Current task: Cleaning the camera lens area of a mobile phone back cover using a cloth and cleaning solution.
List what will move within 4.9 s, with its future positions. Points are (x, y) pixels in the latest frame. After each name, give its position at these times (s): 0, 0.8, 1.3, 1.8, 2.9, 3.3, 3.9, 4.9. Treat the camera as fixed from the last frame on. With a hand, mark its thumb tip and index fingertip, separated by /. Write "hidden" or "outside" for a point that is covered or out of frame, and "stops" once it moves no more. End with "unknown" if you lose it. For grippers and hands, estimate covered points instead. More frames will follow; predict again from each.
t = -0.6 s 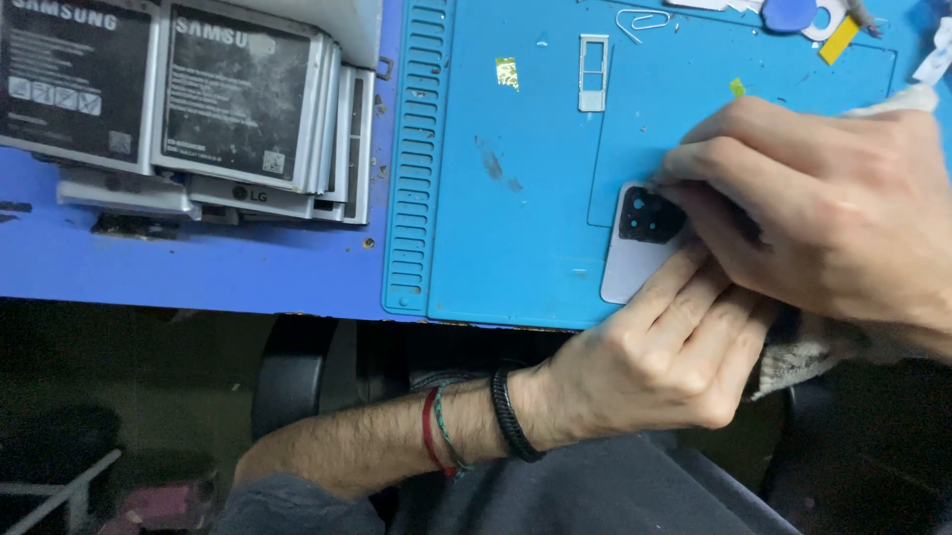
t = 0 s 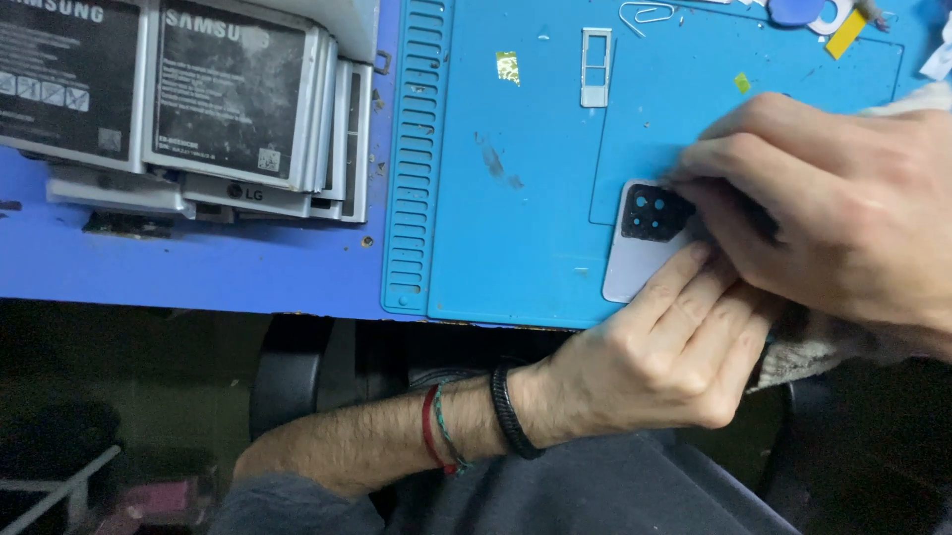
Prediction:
stained white cleaning cloth: (836, 238) (831, 248) (840, 243) (836, 243) (847, 245) (863, 232) (928, 246) (941, 255)
left hand: (751, 328)/(780, 285) (758, 327)/(783, 287) (760, 332)/(778, 296) (761, 333)/(784, 291) (765, 334)/(782, 297) (767, 331)/(779, 302) (772, 330)/(774, 304) (768, 340)/(786, 298)
right hand: (678, 166)/(686, 166) (663, 155)/(651, 167) (693, 167)/(690, 177) (679, 163)/(670, 176) (668, 164)/(657, 168) (677, 157)/(666, 172) (724, 165)/(714, 189) (760, 206)/(734, 202)

